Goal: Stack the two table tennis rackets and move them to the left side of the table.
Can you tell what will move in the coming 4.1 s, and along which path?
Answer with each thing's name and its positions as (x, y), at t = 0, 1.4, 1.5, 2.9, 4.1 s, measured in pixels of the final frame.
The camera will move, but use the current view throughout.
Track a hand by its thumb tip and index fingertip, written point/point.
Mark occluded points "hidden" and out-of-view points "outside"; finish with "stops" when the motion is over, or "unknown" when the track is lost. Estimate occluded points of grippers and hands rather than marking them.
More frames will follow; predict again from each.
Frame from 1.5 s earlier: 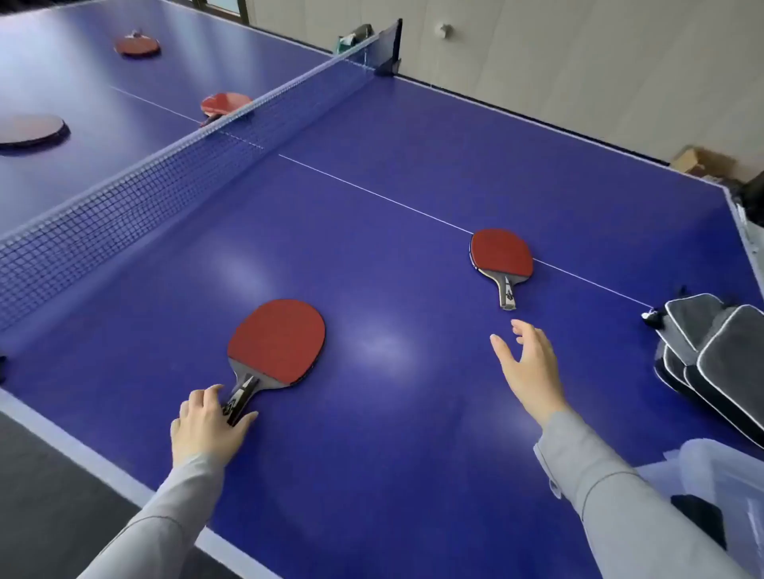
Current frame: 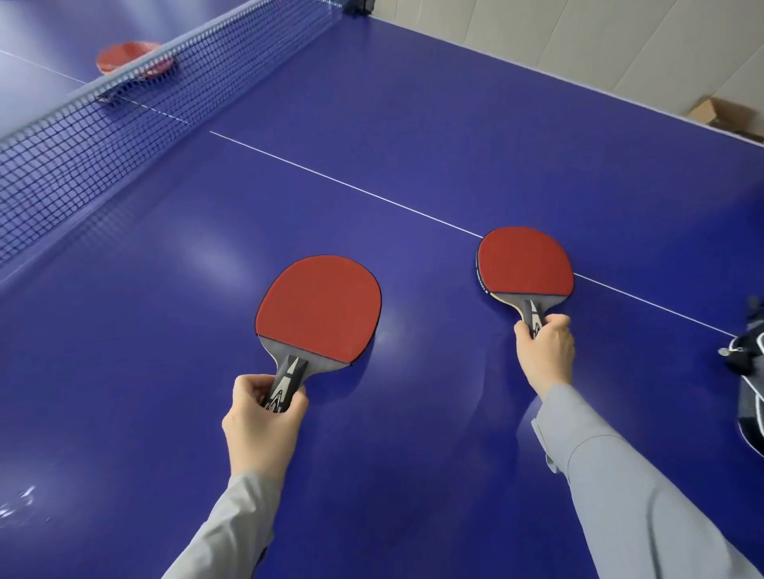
red table tennis racket with black handle: (315, 318) (304, 454) (294, 454) (323, 457) outside
red table tennis racket with black handle: (525, 271) (378, 516) (360, 496) (329, 462) outside
left hand: (300, 388)/(279, 387) outside/(273, 578) outside/(274, 576) outside/(274, 556) outside
right hand: (524, 323)/(542, 326) outside outside outside (190, 554)/(248, 496)

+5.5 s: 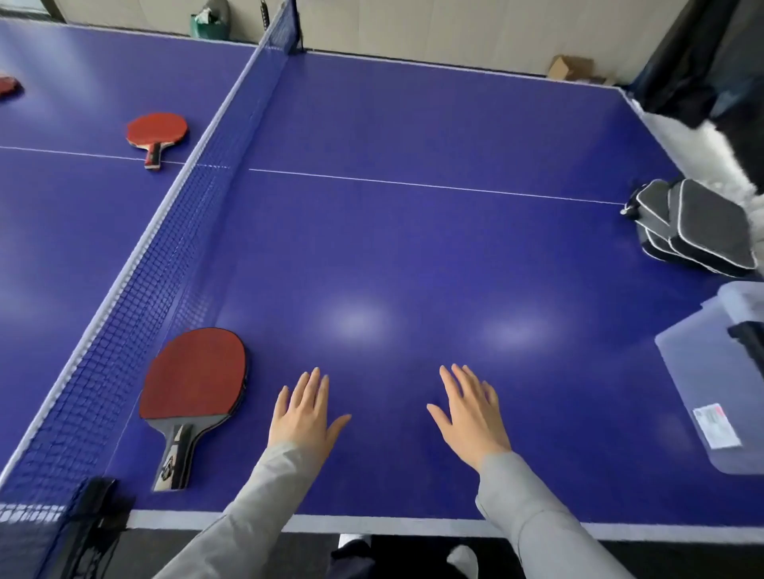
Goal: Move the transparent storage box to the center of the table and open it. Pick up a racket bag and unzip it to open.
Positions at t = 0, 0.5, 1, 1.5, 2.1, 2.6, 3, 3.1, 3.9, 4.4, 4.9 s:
gray racket bag with white piping: (713, 226) (713, 226) (713, 226) (713, 226) (713, 226) (712, 225) (684, 232) (683, 231) (729, 213) (725, 252) (634, 364)
left hand: (350, 401)/(321, 368) (570, 392)/(541, 346) outside outside (745, 284)/(699, 278) (755, 284)/(709, 288) outside/(722, 289) outside/(722, 289) (751, 280)/(706, 282) (751, 235)/(712, 244) (673, 378)/(633, 365)
right hand: (431, 399)/(444, 363) (663, 427)/(682, 386) outside outside outside (762, 228)/(762, 225) (725, 231)/(735, 234) (723, 231)/(736, 229) outside outside (731, 337)/(727, 294)

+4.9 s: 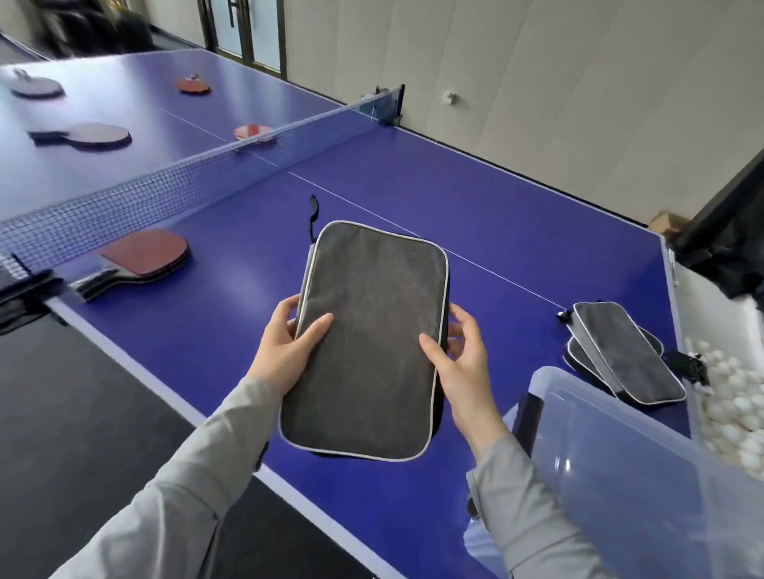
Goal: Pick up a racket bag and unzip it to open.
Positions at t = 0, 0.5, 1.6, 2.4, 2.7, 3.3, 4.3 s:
gray racket bag with white piping: (368, 340) (275, 292) (248, 206) (256, 220) (261, 227) (278, 216) (281, 208)
left hand: (329, 313)/(316, 297) (244, 274)/(230, 248) (242, 210)/(245, 185) (241, 202)/(240, 169) (245, 191)/(246, 169) (258, 187)/(252, 187) (262, 203)/(247, 213)
right hand: (421, 334)/(441, 305) (331, 283)/(346, 261) (278, 175)/(281, 177) (347, 209)/(347, 212) (346, 236)/(345, 231) (325, 245)/(316, 245) (267, 260)/(262, 262)

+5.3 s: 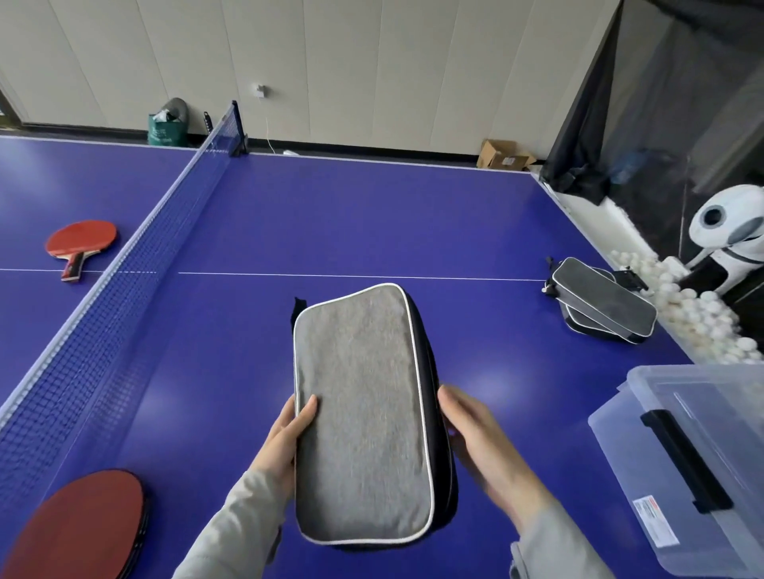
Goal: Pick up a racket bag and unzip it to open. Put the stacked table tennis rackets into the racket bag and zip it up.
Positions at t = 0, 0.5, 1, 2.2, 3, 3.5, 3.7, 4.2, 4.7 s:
red table tennis racket with black handle: (84, 534) (84, 534) (84, 534) (84, 534) (84, 534) (84, 534) (73, 557) (71, 554) (174, 491)
red table tennis racket with black handle: (78, 530) (78, 530) (78, 530) (78, 530) (78, 530) (78, 530) (70, 554) (69, 551) (173, 487)
gray racket bag with white piping: (368, 415) (385, 420) (368, 439) (360, 497) stops
left hand: (320, 400)/(329, 388) (386, 394)/(382, 375) (369, 410)/(360, 392) (324, 513)/(296, 469) (263, 520)/(241, 510) outside outside outside (164, 565)/(141, 578)
right hand: (430, 390)/(409, 396) (390, 427)/(383, 411) (374, 438)/(364, 426) (425, 518)/(435, 467) (405, 512)/(418, 468) (403, 526)/(418, 478) (401, 519)/(416, 472) (398, 521)/(415, 475) (414, 517)/(435, 472)

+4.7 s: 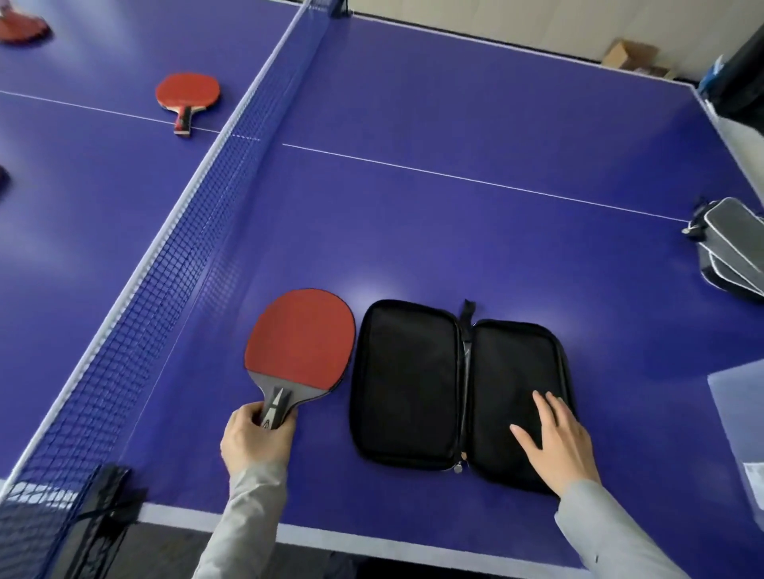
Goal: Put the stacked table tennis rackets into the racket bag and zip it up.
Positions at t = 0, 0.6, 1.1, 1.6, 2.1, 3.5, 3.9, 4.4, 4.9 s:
red table tennis racket with black handle: (298, 347) (500, 363) (523, 371) (518, 371) (527, 373) hidden hidden hidden hidden
red table tennis racket with black handle: (298, 344) (500, 360) (523, 368) (518, 368) (527, 370) hidden hidden hidden hidden
gray racket bag with white piping: (462, 392) (462, 392) (462, 392) (462, 392) (462, 392) (543, 388) (537, 394) (516, 399) (530, 398)
left hand: (292, 406)/(273, 411) (491, 420)/(473, 420) (525, 424)/(501, 424) (522, 427)/(498, 426) (523, 431)/(493, 418) (584, 461)/(571, 424) (509, 411)/(488, 388) (497, 379)/(466, 375) (530, 382)/(494, 370)
right hand: (514, 422)/(540, 388) (567, 441)/(584, 405) (568, 447)/(573, 410) (565, 450)/(570, 413) (567, 449)/(572, 412) (583, 396)/(570, 383) (579, 406)/(586, 405) (562, 417)/(572, 397) (575, 418)/(571, 392)

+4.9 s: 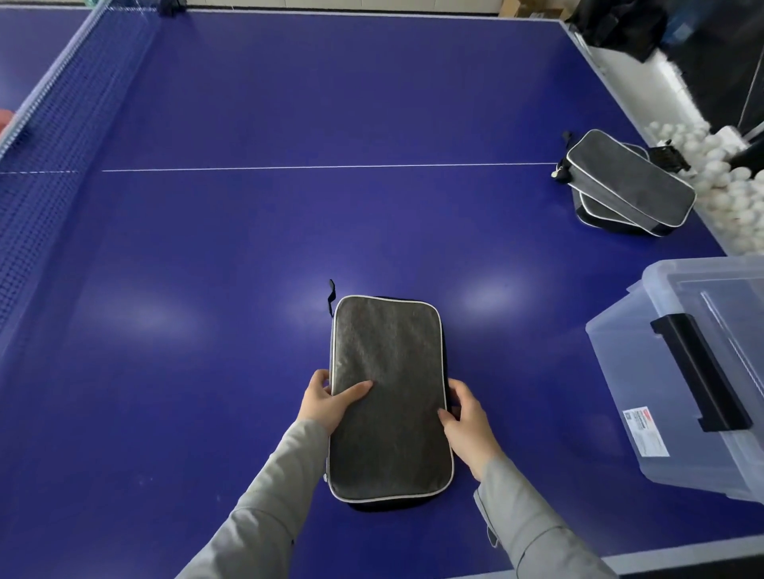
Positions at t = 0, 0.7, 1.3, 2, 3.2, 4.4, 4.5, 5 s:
gray racket bag with white piping: (389, 400) (356, 335) (326, 298) (330, 301) (347, 332) (349, 398) (354, 397) (274, 424)
left hand: (376, 385)/(346, 378) (335, 329)/(291, 337) (317, 294)/(276, 327) (301, 293)/(256, 314) (308, 343)/(288, 285) (340, 393)/(358, 326) (343, 393)/(359, 326) (248, 428)/(231, 365)
right hand: (443, 409)/(440, 379) (450, 398)/(469, 391) (403, 397)/(409, 402) (467, 363)/(475, 377) (453, 287)/(455, 288) (434, 296)/(429, 297) (433, 298)/(426, 300) (409, 361)/(414, 324)

